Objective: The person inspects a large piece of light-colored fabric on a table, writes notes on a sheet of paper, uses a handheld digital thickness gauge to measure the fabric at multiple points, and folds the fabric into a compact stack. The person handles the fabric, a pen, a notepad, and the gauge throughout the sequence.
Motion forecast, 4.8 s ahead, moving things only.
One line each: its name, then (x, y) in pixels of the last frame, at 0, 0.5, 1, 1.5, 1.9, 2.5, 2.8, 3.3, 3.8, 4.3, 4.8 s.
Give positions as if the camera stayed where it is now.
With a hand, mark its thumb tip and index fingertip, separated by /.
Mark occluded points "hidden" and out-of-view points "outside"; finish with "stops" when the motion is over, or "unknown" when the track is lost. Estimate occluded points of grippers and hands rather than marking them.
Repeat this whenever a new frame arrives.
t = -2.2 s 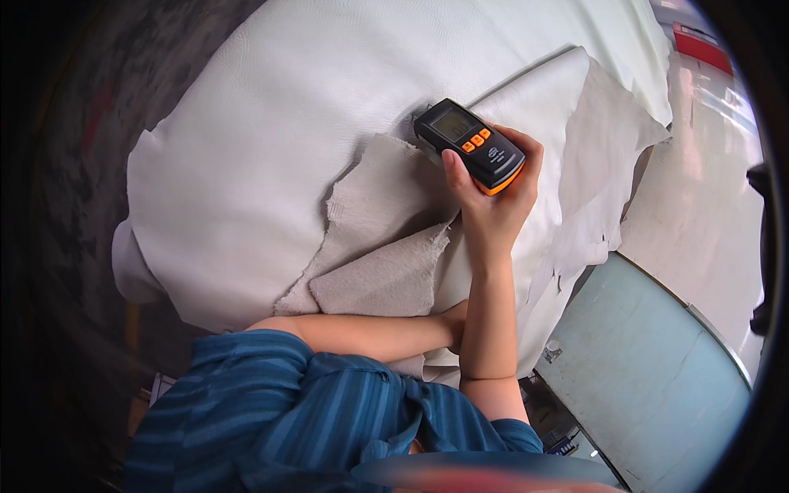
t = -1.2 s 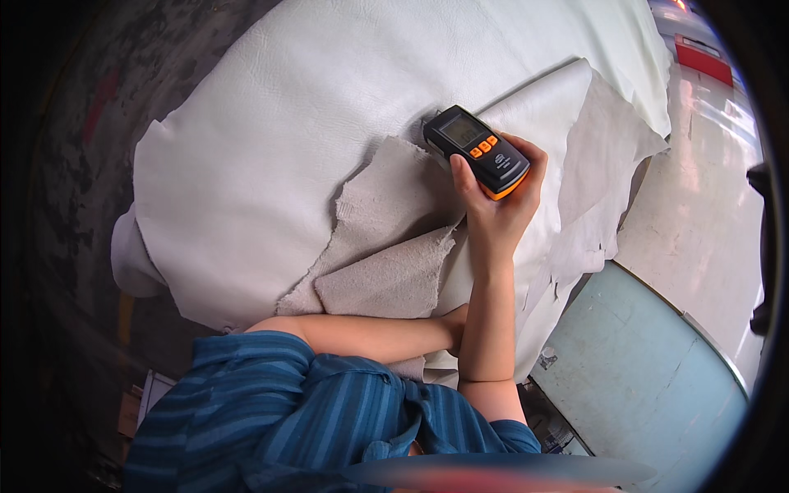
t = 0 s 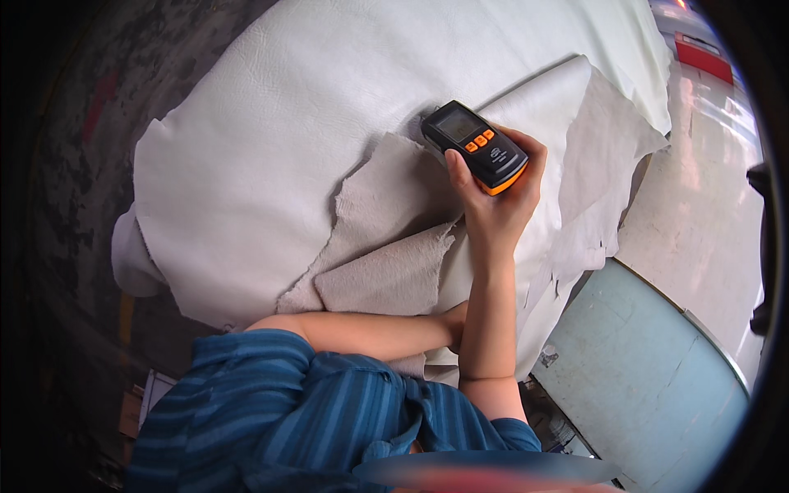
black and orange digital gauge: (475, 147) (571, 341) (498, 396) (497, 417) (485, 424) (407, 325) (413, 301) (441, 335) hidden hidden hidden
orange gauge cap: hidden (501, 309) (492, 348) (502, 395) (497, 415) (414, 323) (421, 297) (443, 335) hidden hidden hidden
blue and white pen: hidden hidden hidden hidden hidden hidden hidden hidden hidden (500, 346) (527, 347)
gray-backed leather hide with tear: (542, 111) (542, 111) (542, 111) (542, 111) (542, 111) (542, 111) (542, 111) (542, 111) (542, 111) (515, 252) (538, 328)
white leather hide with hole: hidden (521, 314) (521, 314) (521, 314) (521, 314) (478, 342) (469, 357) (486, 351) (515, 346) (435, 356) (472, 399)
left hand: (505, 324)/(513, 323) (536, 279)/(517, 317) (521, 347)/(507, 356) (524, 399)/(509, 391) (514, 420)/(501, 405) (471, 371)/(505, 365) (470, 378)/(507, 364) (468, 371)/(500, 362) (485, 395)/(495, 371) (497, 320)/(497, 302) (564, 343)/(584, 339)
right hand: (445, 155)/(504, 136) (549, 357)/(599, 356) (480, 407)/(517, 405) (483, 429)/(511, 425) (470, 428)/(490, 422) (407, 324)/(401, 330) (412, 301)/(404, 306) (445, 333)/(441, 323) (490, 402)/(485, 398) (509, 345)/(515, 342) (517, 344)/(527, 344)

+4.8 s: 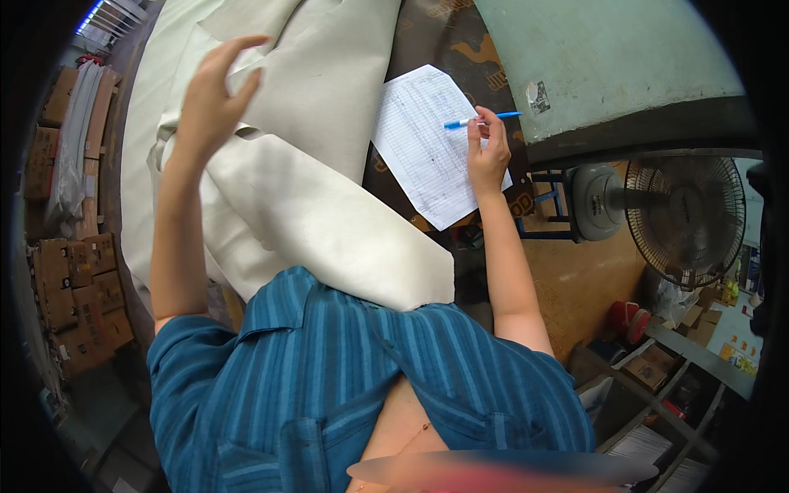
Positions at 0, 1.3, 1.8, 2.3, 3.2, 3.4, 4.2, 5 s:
blue and white pen: (481, 120) (548, 164) (518, 131) (510, 131) (514, 131) (516, 133) (517, 132) (535, 143)
white paper form: (434, 145) (463, 180) stops
left hand: (254, 73)/(262, 43) (436, 201)/(460, 163) (433, 210)/(464, 151) unknown
right hand: (465, 130)/(475, 117) (585, 176)/(545, 145) (499, 103)/(499, 120) (485, 110)/(491, 127) (492, 112)/(496, 129) (494, 112)/(498, 128) (498, 112)/(502, 127) (526, 113)/(521, 121)

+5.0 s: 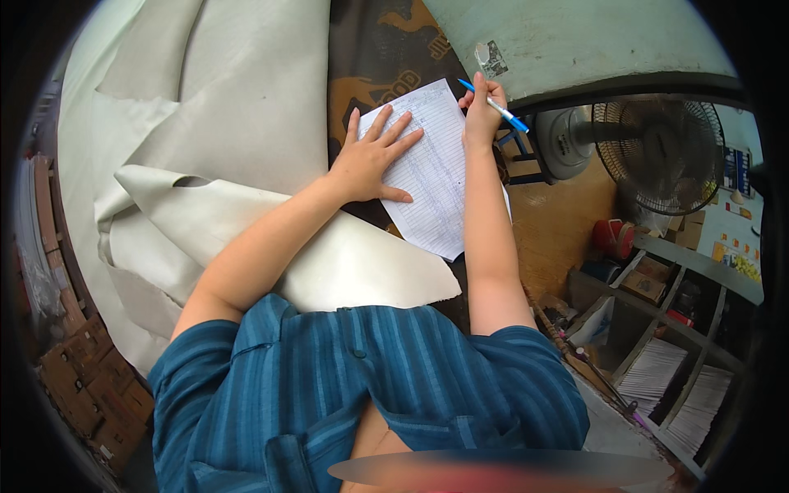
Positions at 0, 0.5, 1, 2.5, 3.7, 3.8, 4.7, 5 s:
blue and white pen: (494, 106) (492, 195) (531, 197) hidden hidden hidden hidden (471, 180)
white paper form: (430, 169) (435, 167) (515, 83) hidden hidden hidden hidden (487, 184)
large white leather hide: (86, 136) (86, 136) (86, 136) (86, 136) (110, 342) (93, 340) (216, 327) (216, 327)
gray-backed leather hide with tear: (253, 117) (253, 117) (253, 117) (253, 117) (240, 234) (243, 247) (365, 256) (365, 256)
white leather hide with hole: (339, 259) (339, 259) (339, 259) (457, 179) (408, 163) (408, 163) (452, 126) (405, 249)
left hand: (406, 203)/(421, 133) (408, 159)/(407, 112) (167, 242)/(165, 253) (470, 224)/(468, 193) (227, 359)/(231, 334) (214, 375)/(213, 344) (239, 332)/(229, 307) (296, 271)/(293, 255)
right hand: (479, 76)/(474, 84) (457, 174)/(493, 150) (515, 149)/(528, 153) (544, 247)/(519, 222) (314, 240)/(319, 193) (294, 237)/(292, 202) (506, 195)/(493, 187) (391, 366)/(346, 337)

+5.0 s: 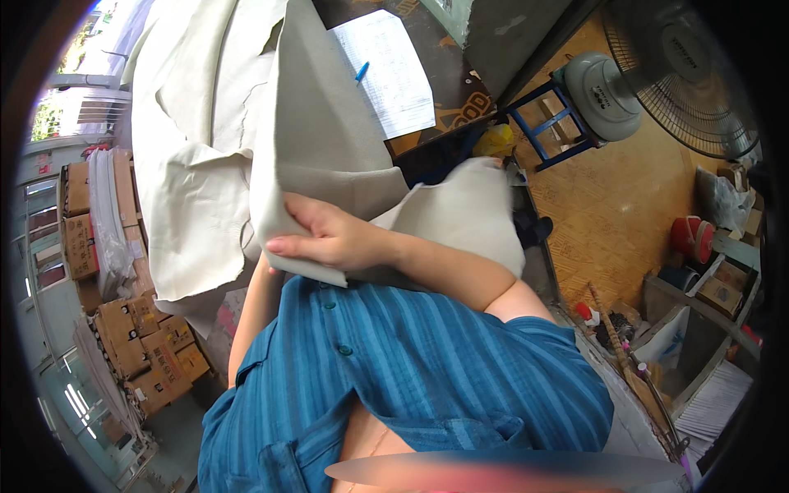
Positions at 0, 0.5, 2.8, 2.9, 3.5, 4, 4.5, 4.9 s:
large white leather hide: (166, 148) (166, 148) (206, 168) (218, 154) (279, 122) (213, 148) (234, 116) (223, 140)
white leather hide with hole: (320, 148) (414, 102) hidden hidden (264, 71) stops
left hand: (290, 208)/(297, 199) (218, 206)/(210, 192) (157, 205)/(175, 183) (159, 201)/(180, 180) (249, 287)/(271, 274) (149, 298)/(155, 281) (204, 234)/(190, 204) (186, 268)/(190, 245)
right hand: (278, 248)/(256, 218) (478, 155)/(470, 130) outside outside (319, 138)/(313, 104) (308, 90)/(289, 87) (296, 96)/(262, 95) (296, 106)/(296, 109)

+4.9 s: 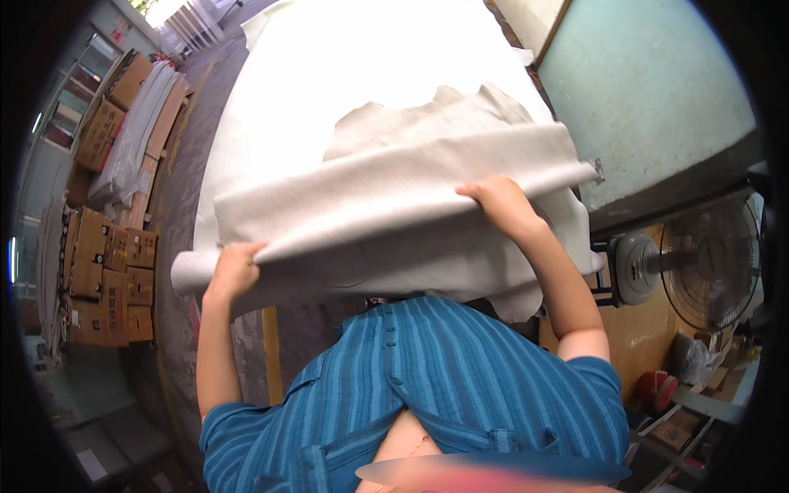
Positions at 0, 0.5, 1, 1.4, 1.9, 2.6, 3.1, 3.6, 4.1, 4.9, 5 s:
large white leather hide: (382, 173) (364, 168) (402, 159) (402, 159) (365, 110) (335, 90) (307, 125) (306, 111) (366, 152) (340, 194) (348, 199)
left hand: (251, 264)/(267, 243) (221, 229)/(217, 214) (274, 215)/(258, 196) (402, 246)/(401, 217) (325, 149)/(326, 156) (259, 157)/(273, 152) (257, 194)/(272, 191) (231, 152)/(264, 147) (458, 216)/(480, 189) (226, 315)/(226, 310) (221, 321)/(223, 316)
right hand: (470, 195)/(464, 195) (485, 174)/(479, 154) (416, 161)/(422, 134) (566, 159)/(574, 155) (534, 192)/(546, 186) (532, 193)/(537, 189) (533, 197)/(538, 191) (532, 195)/(539, 191) (543, 206)/(573, 197) (475, 221)/(454, 218) (491, 235)/(464, 232)

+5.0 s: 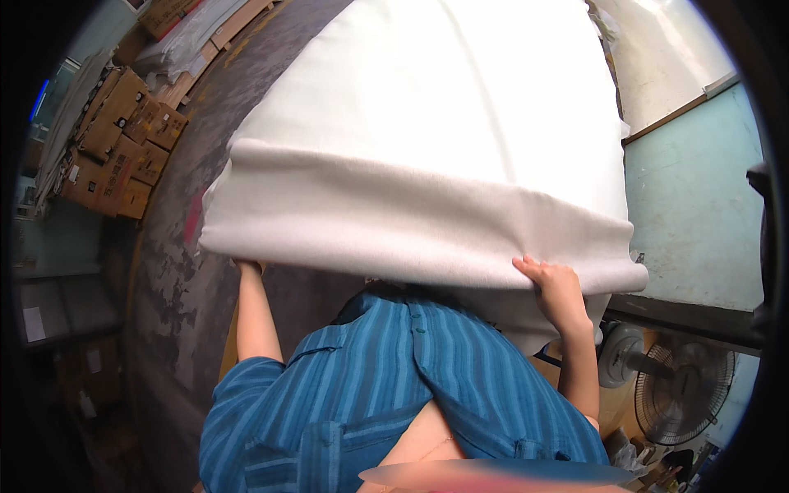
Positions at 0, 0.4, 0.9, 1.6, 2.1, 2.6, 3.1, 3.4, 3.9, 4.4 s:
large white leather hide: (425, 179) (401, 174) (396, 118) (440, 166) (395, 154) (392, 156) (408, 154) (397, 142) (381, 144) (379, 165)
left hand: (227, 235)/(229, 230) (203, 247)/(198, 251) (226, 167)/(228, 176) (152, 214)/(161, 196) (203, 172)/(194, 165) (213, 206)/(218, 201) (159, 162)/(177, 145) (232, 197)/(237, 197) (232, 191)/(229, 189) (206, 138)/(198, 130)
right hand: (539, 276)/(518, 263) (568, 268)/(559, 259) (524, 220)/(515, 181) (552, 285)/(532, 268) (537, 212)/(539, 181) (537, 250)/(519, 228) (556, 203)/(560, 190) (504, 257)/(501, 212) (536, 246)/(518, 220) (553, 166)/(558, 146)

